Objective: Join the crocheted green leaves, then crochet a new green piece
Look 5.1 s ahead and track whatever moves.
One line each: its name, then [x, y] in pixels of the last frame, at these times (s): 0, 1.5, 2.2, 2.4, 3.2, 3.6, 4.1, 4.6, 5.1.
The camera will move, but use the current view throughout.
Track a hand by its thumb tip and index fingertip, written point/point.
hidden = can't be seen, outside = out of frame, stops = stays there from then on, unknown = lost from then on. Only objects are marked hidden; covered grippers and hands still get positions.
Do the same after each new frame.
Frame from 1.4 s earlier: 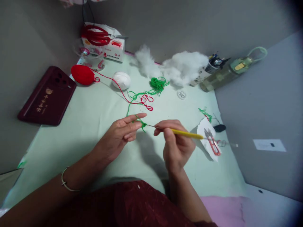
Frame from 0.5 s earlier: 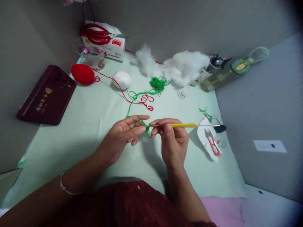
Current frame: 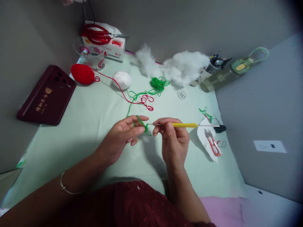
yellow-handled crochet hook: [182, 125] [179, 126] [181, 125] [181, 126] [178, 127] [179, 129] [179, 132] [184, 131] [181, 131]
left hand: [147, 127]/[148, 120] [149, 130]/[149, 115] [147, 128]/[148, 116] [147, 128]/[149, 118] [148, 130]/[147, 114] [148, 131]/[151, 123] [148, 128]/[147, 127] [146, 126]/[144, 124] [146, 126]/[141, 126]
right hand: [167, 122]/[160, 123] [164, 125]/[158, 126] [167, 124]/[160, 125] [167, 124]/[161, 126] [163, 126]/[157, 128] [163, 126]/[157, 126] [161, 128]/[155, 127] [167, 126]/[161, 126] [164, 127]/[157, 127]

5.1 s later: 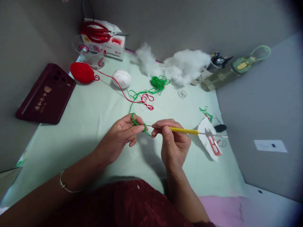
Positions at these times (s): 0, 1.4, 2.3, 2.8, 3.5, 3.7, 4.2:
yellow-handled crochet hook: [182, 131] [180, 129] [184, 131] [182, 131] [170, 135] [169, 136] [174, 126]
left hand: [146, 125]/[142, 125] [149, 129]/[146, 118] [147, 128]/[144, 125] [148, 129]/[144, 126] [150, 132]/[146, 110] [151, 135]/[144, 110] [148, 131]/[142, 107]
right hand: [164, 126]/[158, 126] [162, 125]/[156, 126] [168, 126]/[161, 125] [164, 126]/[157, 126] [151, 132]/[146, 129] [150, 132]/[145, 130] [160, 126]/[155, 125]

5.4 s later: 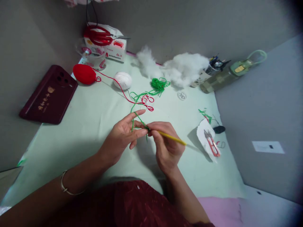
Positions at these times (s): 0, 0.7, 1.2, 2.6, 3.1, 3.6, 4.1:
yellow-handled crochet hook: [170, 137] [177, 126] [180, 139] [170, 142] [170, 133] [179, 126] [151, 156]
green crocheted piece with yarn: [148, 129] [146, 130] [147, 129] [143, 128] [146, 128] [144, 127] [142, 127]
left hand: [150, 130]/[145, 112] [148, 126]/[149, 117] [149, 128]/[151, 119] [149, 128]/[150, 118] [147, 127]/[150, 119] [145, 125]/[150, 120] [149, 128]/[151, 119]
right hand: [152, 132]/[146, 128] [164, 126]/[157, 127] [160, 132]/[153, 128] [150, 133]/[144, 129] [154, 128]/[149, 127] [165, 126]/[157, 127] [146, 137]/[139, 131]

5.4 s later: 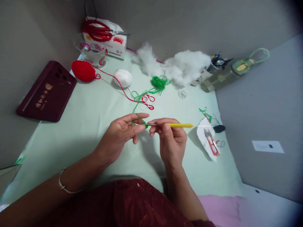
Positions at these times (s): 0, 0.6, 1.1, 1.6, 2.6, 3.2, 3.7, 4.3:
yellow-handled crochet hook: [178, 125] [180, 136] [173, 143] [175, 139] [173, 122] [164, 146] [190, 126] [180, 130]
green crocheted piece with yarn: [146, 126] [144, 126] [143, 125] [143, 126] [146, 130] [141, 124] [140, 123] [143, 123]
left hand: [147, 125]/[149, 116] [147, 126]/[147, 117] [146, 128]/[147, 118] [146, 125]/[149, 113] [148, 130]/[154, 121] [148, 125]/[151, 118] [145, 121]/[147, 113] [147, 125]/[145, 122]
right hand: [164, 124]/[158, 123] [159, 131]/[153, 129] [153, 134]/[145, 133] [156, 130]/[151, 127] [167, 120]/[163, 124] [152, 131]/[146, 126] [170, 123]/[165, 122] [163, 126]/[157, 125]

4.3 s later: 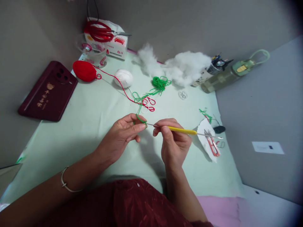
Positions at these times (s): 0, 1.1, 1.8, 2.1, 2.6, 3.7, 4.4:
yellow-handled crochet hook: [181, 131] [177, 140] [176, 129] [181, 125] [177, 146] [173, 138] [182, 127]
green crocheted piece with yarn: [143, 123] [147, 127] [149, 127] [146, 127] stops
left hand: [147, 125]/[146, 122] [150, 127]/[152, 120] [149, 128]/[150, 115] [148, 126]/[148, 116] [146, 127]/[147, 116] [148, 124]/[151, 119] [146, 125]/[148, 119]
right hand: [163, 126]/[158, 125] [155, 131]/[150, 128] [159, 126]/[155, 123] [167, 124]/[160, 125] [156, 135]/[149, 134] [157, 130]/[151, 125] [166, 125]/[159, 126]

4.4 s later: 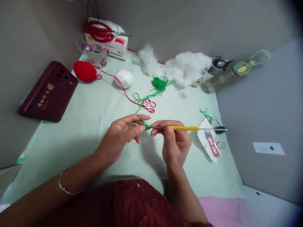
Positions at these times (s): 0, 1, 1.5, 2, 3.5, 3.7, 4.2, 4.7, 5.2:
yellow-handled crochet hook: [183, 128] [177, 131] [172, 130] [185, 134] [180, 125] [184, 127] [155, 154] [178, 131] [184, 126]
right hand: [167, 126]/[160, 127] [158, 127]/[151, 125] [159, 126]/[154, 125] [166, 130]/[158, 127] [166, 123]/[159, 123] [169, 126]/[161, 125] [151, 136]/[144, 130] [163, 127]/[155, 125] [169, 126]/[161, 125]

